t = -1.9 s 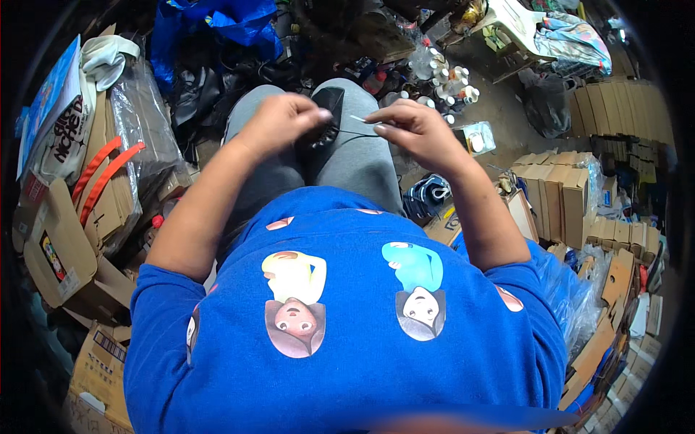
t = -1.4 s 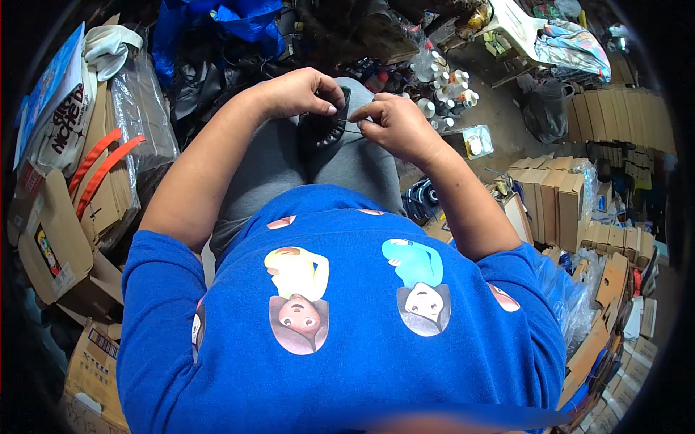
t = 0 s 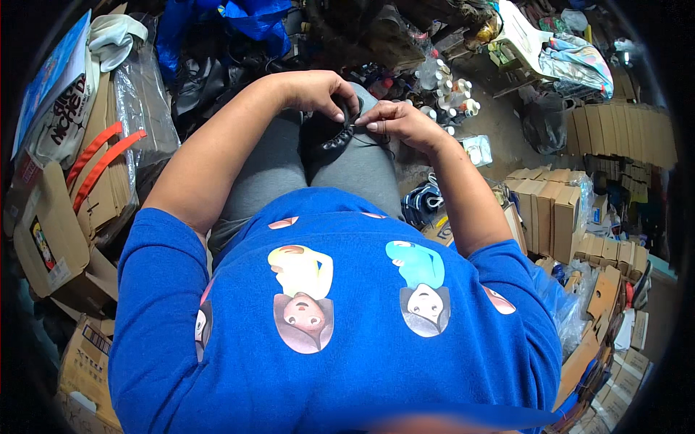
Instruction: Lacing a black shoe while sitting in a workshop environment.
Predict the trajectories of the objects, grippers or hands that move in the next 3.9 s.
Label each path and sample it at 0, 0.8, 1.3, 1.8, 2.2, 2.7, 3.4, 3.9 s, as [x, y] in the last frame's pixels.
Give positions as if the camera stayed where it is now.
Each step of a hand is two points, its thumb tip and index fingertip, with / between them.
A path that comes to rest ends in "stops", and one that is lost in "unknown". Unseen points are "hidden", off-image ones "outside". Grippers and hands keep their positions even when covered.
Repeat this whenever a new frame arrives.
left hand: [340, 121]/[353, 116] [292, 124]/[315, 111] [309, 136]/[325, 128] [309, 128]/[325, 123] [314, 130]/[327, 122] [317, 132]/[325, 119] [316, 126]/[313, 122] [325, 126]/[331, 123]
right hand: [368, 130]/[358, 124] [363, 146]/[354, 129] [367, 144]/[351, 127] [371, 129]/[354, 124] [371, 133]/[353, 123] [360, 138]/[349, 121] [363, 125]/[366, 122] [394, 117]/[396, 120]

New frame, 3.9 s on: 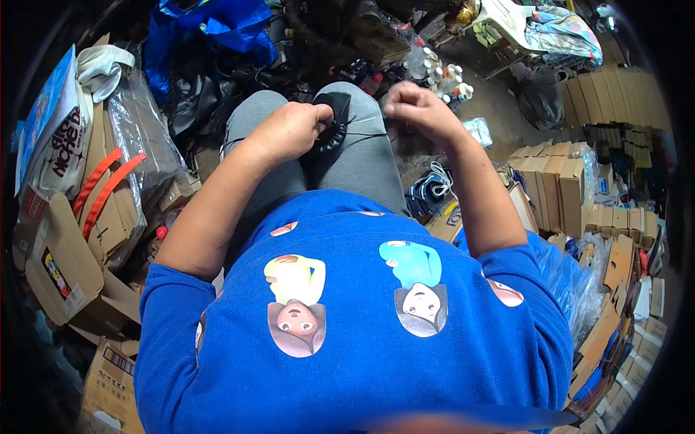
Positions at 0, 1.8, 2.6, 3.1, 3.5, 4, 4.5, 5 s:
thin black lace: [353, 131] [330, 124] [333, 125] [345, 126] [341, 129] [340, 128] [332, 115] [331, 126]
left hand: [320, 128]/[325, 124] [43, 160]/[39, 154] [215, 115]/[211, 95] [325, 122]/[324, 108] [331, 124]/[331, 117] [325, 131]/[338, 124] [325, 116]/[329, 99] [254, 115]/[241, 117]
right hand: [386, 110]/[389, 113] [502, 163]/[507, 152] [441, 134]/[435, 123] [357, 122]/[350, 114] [349, 132]/[346, 124] [359, 129]/[350, 129] [338, 125]/[338, 123] [357, 120]/[365, 113]

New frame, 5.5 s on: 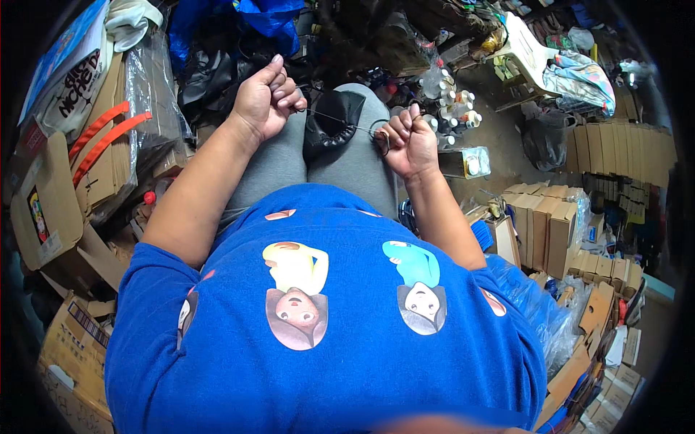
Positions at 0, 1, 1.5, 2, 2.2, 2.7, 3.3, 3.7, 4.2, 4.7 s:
thin black lace: [339, 122] [351, 137] [369, 140] [362, 135] [360, 133] [360, 123] [360, 132] [359, 132] [358, 128] [338, 118]
left hand: [277, 53]/[268, 86] [347, 148]/[334, 134] [334, 104]/[333, 96] [342, 112]/[349, 108] [335, 113]/[352, 109] [338, 112]/[355, 110] [347, 115]/[359, 112] [339, 120]/[355, 113] [343, 119]/[356, 111] [300, 127]/[308, 122]
right hand: [417, 103]/[409, 125] [356, 136]/[374, 141] [386, 137]/[379, 123] [372, 129]/[364, 120] [369, 128]/[362, 120] [369, 123]/[362, 116] [371, 127]/[364, 119] [368, 131]/[358, 122] [359, 129]/[353, 122] [361, 142]/[352, 123]

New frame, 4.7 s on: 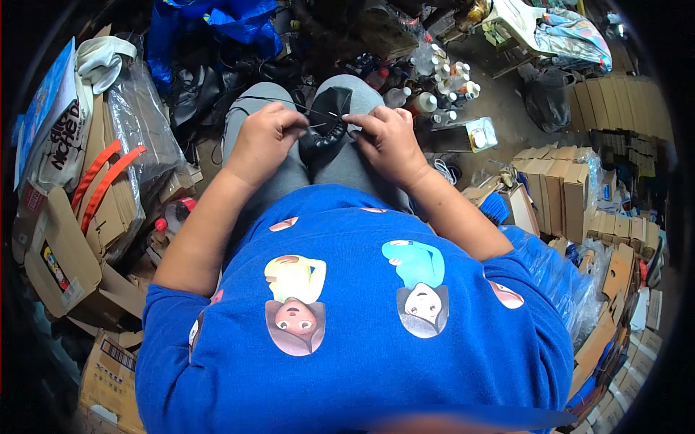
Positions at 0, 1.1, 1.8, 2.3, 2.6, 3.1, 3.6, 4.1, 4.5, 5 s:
thin black lace: [332, 116] [340, 120] [340, 118] [341, 120] [342, 118] [359, 121] [341, 115] [338, 124] [329, 120] [331, 116]
left hand: [295, 131]/[302, 125] [310, 127]/[326, 116] [316, 128]/[329, 115] [334, 121]/[334, 115] [316, 125]/[310, 121] [331, 117]/[333, 111] [317, 119]/[319, 115] [232, 95]/[237, 97] [233, 134]/[234, 127] [135, 113]/[139, 83]
right hand: [360, 136]/[348, 119] [371, 118]/[353, 114] [365, 130]/[352, 114] [349, 122]/[350, 117] [364, 114]/[366, 113] [386, 94]/[389, 91] [361, 114]/[357, 113] [409, 49]/[396, 53] [386, 126]/[383, 120] [477, 157]/[480, 139]

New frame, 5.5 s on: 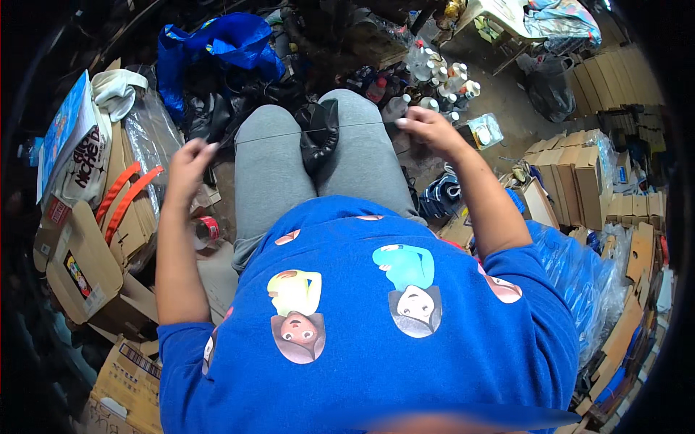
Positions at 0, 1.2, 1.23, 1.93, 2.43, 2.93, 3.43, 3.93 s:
thin black lace: [326, 129] [343, 127] [344, 127] [341, 132] [335, 126] [327, 133] [341, 119] [348, 130]
left hand: [217, 146]/[216, 155] [332, 127]/[332, 121] [332, 127]/[333, 121] [331, 134]/[342, 128] [328, 116]/[331, 96] [263, 120]/[268, 119] [243, 110]/[247, 126] [244, 77]/[246, 101]
right hand: [392, 125]/[400, 133] [354, 125]/[346, 119] [354, 126]/[346, 120] [361, 136]/[347, 132] [345, 134]/[343, 126] [365, 104]/[369, 100] [381, 76]/[377, 77] [416, 109]/[412, 121]

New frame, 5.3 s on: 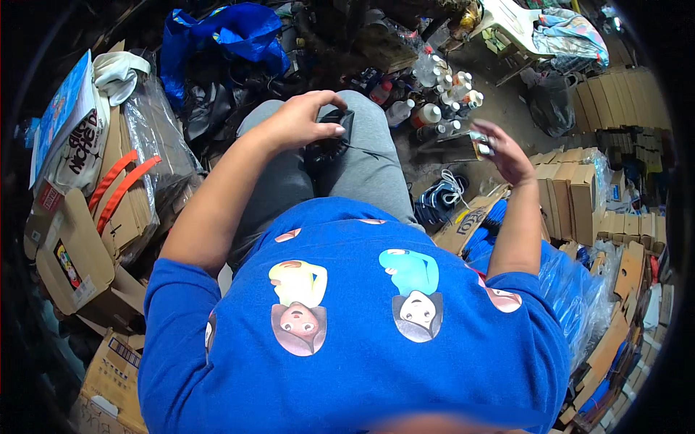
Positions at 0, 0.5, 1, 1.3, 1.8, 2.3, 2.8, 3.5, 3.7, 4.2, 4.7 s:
thin black lace: [367, 152] [372, 143] [368, 141] [367, 139] [361, 141] [358, 138] [365, 139] [342, 136] [341, 133] [345, 136] [345, 137]
left hand: [339, 132]/[342, 111] [350, 132]/[348, 123] [351, 129]/[349, 122] [345, 129]/[353, 125] [338, 133]/[353, 126] [342, 130]/[354, 128] [341, 135]/[356, 125] [301, 146]/[310, 140] [313, 137]/[324, 126] [315, 143]/[330, 132] [317, 144]/[330, 133]
right hand: [491, 139]/[475, 126] [469, 126]/[468, 121] [378, 157]/[398, 154] [380, 145]/[370, 134] [373, 141]/[363, 134] [368, 137]/[358, 133] [373, 140]/[363, 134] [371, 157]/[354, 143] [374, 155]/[355, 138] [371, 139]/[356, 132] [373, 139]/[356, 132]

